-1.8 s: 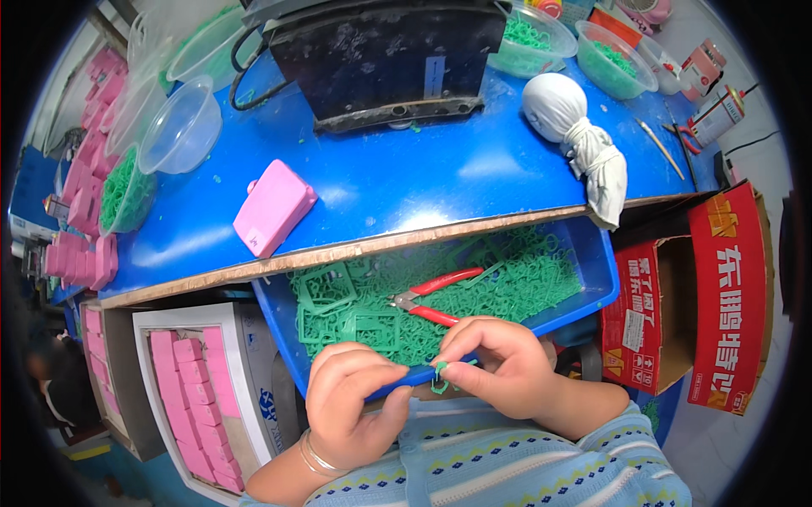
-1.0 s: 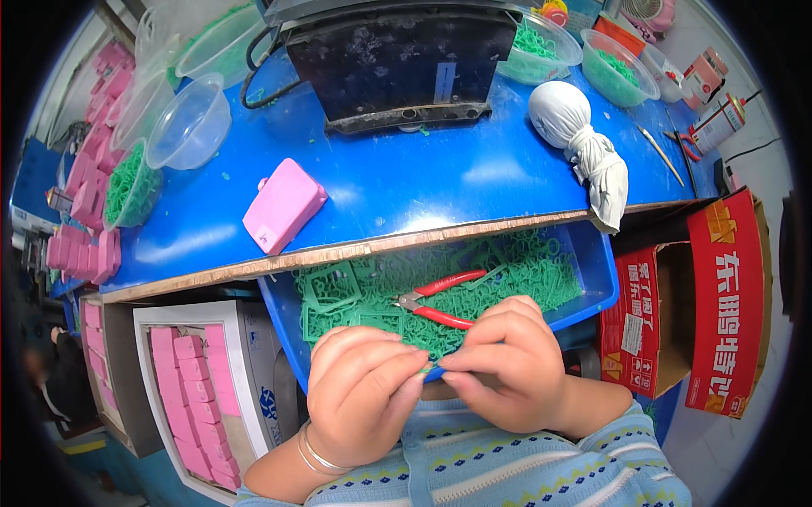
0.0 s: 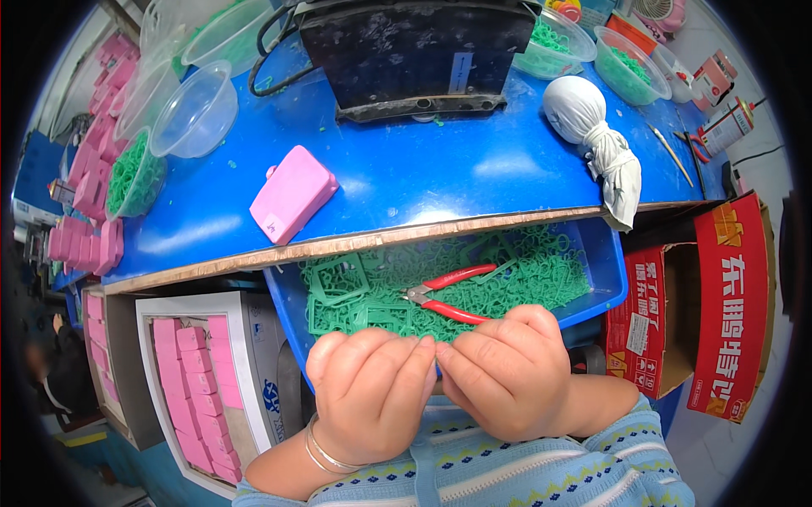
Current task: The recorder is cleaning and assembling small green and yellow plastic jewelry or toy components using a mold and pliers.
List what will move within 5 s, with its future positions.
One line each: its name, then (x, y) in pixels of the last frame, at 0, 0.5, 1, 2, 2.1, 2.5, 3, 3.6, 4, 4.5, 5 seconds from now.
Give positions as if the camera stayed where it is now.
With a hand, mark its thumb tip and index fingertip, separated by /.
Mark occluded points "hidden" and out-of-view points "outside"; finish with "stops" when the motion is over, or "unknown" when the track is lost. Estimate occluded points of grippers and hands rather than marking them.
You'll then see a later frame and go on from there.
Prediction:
pink silicone mold with yellow lining: (293, 194) (293, 194) (293, 194) (293, 194) (293, 194) (293, 194) (425, 321) (369, 357) (386, 360) (400, 363) (400, 364)
green ring piece with stem: hidden hidden hidden (430, 355) (429, 355) (456, 365) (503, 380) (507, 379) (509, 379) (502, 301) (475, 339)
left hand: (420, 362)/(429, 347) (419, 362)/(431, 345) (415, 361)/(428, 344) (420, 361)/(426, 343) (423, 359)/(425, 344) (408, 330)/(365, 276) (429, 354)/(402, 261) (297, 289)/(395, 304) (317, 282)/(421, 293) (331, 288)/(431, 297) (338, 294)/(425, 309)
right hand: (456, 372)/(448, 346) (457, 374)/(455, 355) (455, 372)/(451, 349) (454, 365)/(458, 340) (447, 368)/(448, 339) (463, 337)/(469, 329) (513, 353)/(512, 344) (442, 443)/(442, 430) (502, 366)/(489, 359) (500, 316)/(496, 297) (487, 343)/(474, 313)

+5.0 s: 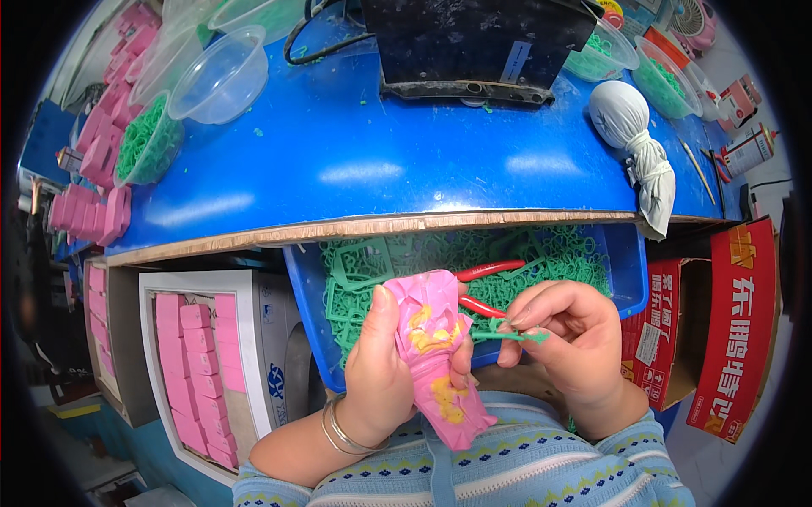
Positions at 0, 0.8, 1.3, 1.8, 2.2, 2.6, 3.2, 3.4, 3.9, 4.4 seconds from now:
pink silicone mold with yellow lining: (438, 359) (443, 360) (446, 359) (451, 368) (450, 368) (454, 372) (454, 372) (454, 371) (450, 367) (452, 365)
green ring piece with stem: (514, 336) (465, 304) (447, 319) (454, 332) (458, 322) (453, 338) stops
left hand: (371, 279)/(460, 301) (389, 279)/(466, 304) (391, 279)/(464, 290) (403, 285)/(479, 325) (402, 286)/(479, 325) (408, 288)/(485, 327) (415, 291)/(486, 320) (415, 294)/(485, 319) (413, 290)/(477, 312) (412, 287)/(476, 319)
right hand: (525, 341)/(515, 309) (479, 344)/(475, 325) (473, 363)/(467, 346) (469, 330)/(468, 283) (479, 326)/(481, 305) (471, 322)/(473, 310) (465, 319)/(475, 310) (463, 319)/(473, 310) (454, 315)/(457, 305) (453, 309)/(453, 305)

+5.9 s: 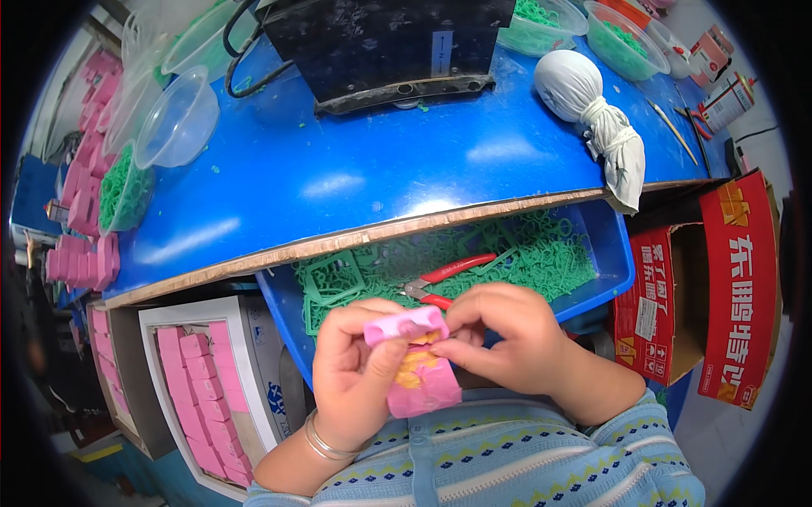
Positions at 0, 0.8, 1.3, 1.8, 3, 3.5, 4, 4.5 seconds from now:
pink silicone mold with yellow lining: (414, 361) (426, 358) (431, 366) (421, 363) (414, 345) (434, 346) (249, 246) (267, 229)
left hand: (398, 337)/(388, 322) (408, 358)/(406, 324) (432, 362)/(425, 327) (425, 362)/(423, 325) (390, 347)/(397, 308) (420, 363)/(421, 329) (292, 271)/(254, 224) (285, 284)/(258, 173)
right hand: (440, 350)/(451, 330) (446, 348)/(447, 323) (442, 332)/(444, 330) (445, 342)/(441, 331) (448, 345)/(429, 314) (439, 359)/(450, 327) (457, 253)/(423, 217) outside/(464, 31)

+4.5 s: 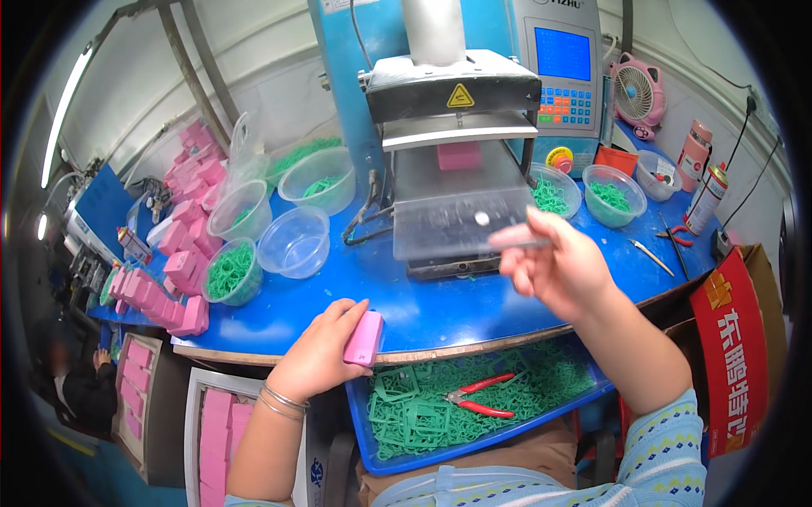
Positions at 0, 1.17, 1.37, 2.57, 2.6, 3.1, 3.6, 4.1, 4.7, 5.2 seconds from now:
pink silicone mold with yellow lining: (364, 338) (399, 311) (399, 311) (399, 311) (399, 311) hidden hidden hidden hidden hidden
pink silicone mold block: (459, 156) (457, 413) (455, 422) (404, 312) (405, 313) (312, 426) (254, 452) hidden hidden hidden
pink silicone mold with round hole: hidden hidden hidden hidden hidden hidden hidden hidden (235, 408) (410, 442)
clear plastic plate: (462, 213) (463, 412) (463, 419) (458, 183) (457, 183) (455, 190) stops
left hand: (367, 377)/(364, 302) (439, 446)/(450, 437) (438, 449)/(453, 446) (422, 335)/(381, 273) (423, 338)/(382, 275) (322, 438)/(312, 433) (276, 463)/(249, 451) (275, 488)/(273, 477) (260, 414)/(235, 396) (450, 450)/(423, 420)
right hand: (533, 216)/(497, 242) (480, 464)/(450, 453) (480, 461)/(456, 457) (525, 193)/(494, 194) (525, 194)/(495, 200) (532, 184)/(508, 208) (540, 182)/(520, 198) (536, 174)/(516, 188) (474, 375)/(468, 367) (403, 438)/(415, 425)

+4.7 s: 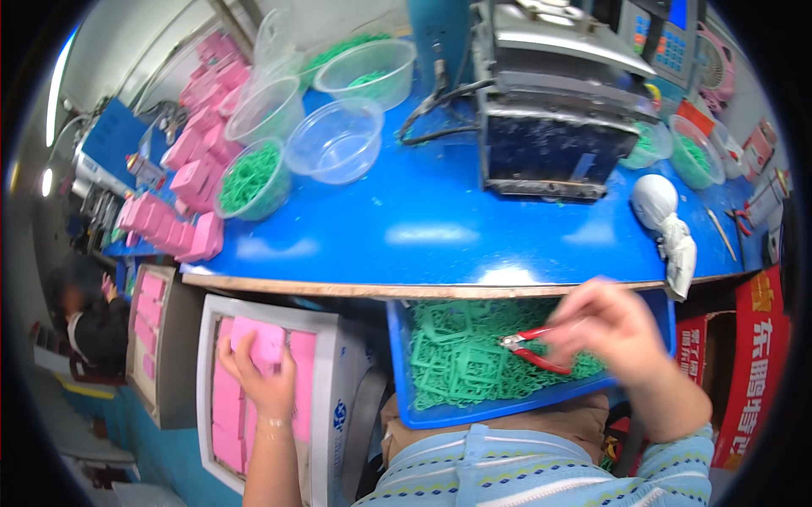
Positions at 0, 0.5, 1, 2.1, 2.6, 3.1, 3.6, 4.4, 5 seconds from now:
pink silicone mold with round hole: (256, 343) (477, 404) (512, 391) (492, 356) (482, 369) (482, 378) (482, 372) (488, 352) (504, 390)
green ornate ring piece: hidden hidden hidden (477, 347) (490, 370) (508, 383) (491, 363) (495, 377) (498, 389)
left hand: (285, 349)/(258, 330) (519, 417)/(499, 378) (519, 390)/(512, 361) (467, 382)/(494, 324) (433, 324)/(494, 309) (439, 319)/(483, 304) (437, 308)/(498, 307) (516, 364)/(483, 300) (484, 362)/(493, 305)
right hand: (575, 331)/(563, 318) (474, 401)/(483, 381) (537, 375)/(512, 395) (537, 375)/(516, 367) (510, 406)/(511, 343) (517, 386)/(515, 361) (531, 356)/(531, 333) (514, 405)/(525, 378) (516, 406)/(518, 386)

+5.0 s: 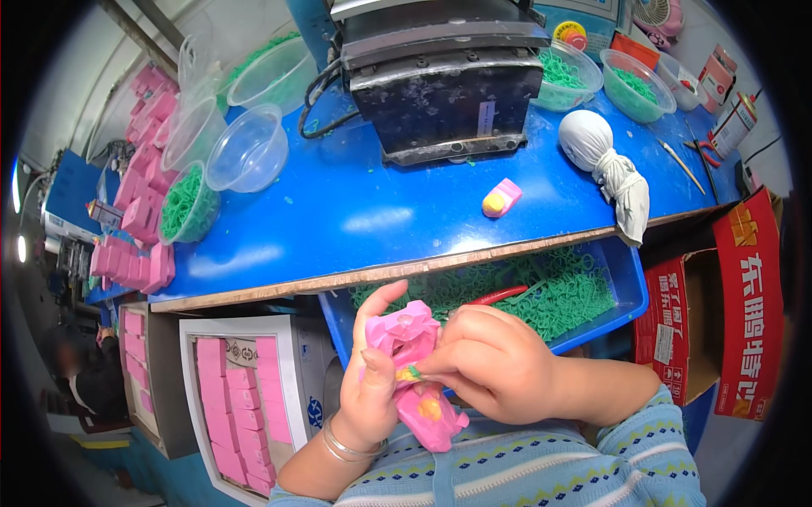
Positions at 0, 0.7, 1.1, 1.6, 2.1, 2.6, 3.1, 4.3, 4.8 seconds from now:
pink silicone mold with round hole: (414, 374) (400, 336) (365, 219) stops
green ornate ring piece: (412, 373) (479, 361) (462, 290) (419, 342) (439, 342) (442, 355) (440, 356) (439, 354) (618, 162)
left hand: (362, 350)/(399, 285) (410, 332)/(365, 265) (405, 260)/(341, 206) (448, 344)/(439, 330) (460, 359)/(463, 345) (463, 360)/(459, 348) (458, 359)/(454, 347) (453, 360)/(450, 346) (408, 334)/(397, 333)
right hand: (438, 388)/(432, 368) (473, 376)/(477, 351) (490, 305)/(462, 290) (455, 352)/(456, 338) (477, 321)/(465, 325) (464, 361)/(464, 348) (464, 361)/(462, 346) (455, 360)/(452, 347) (623, 163)/(621, 158)

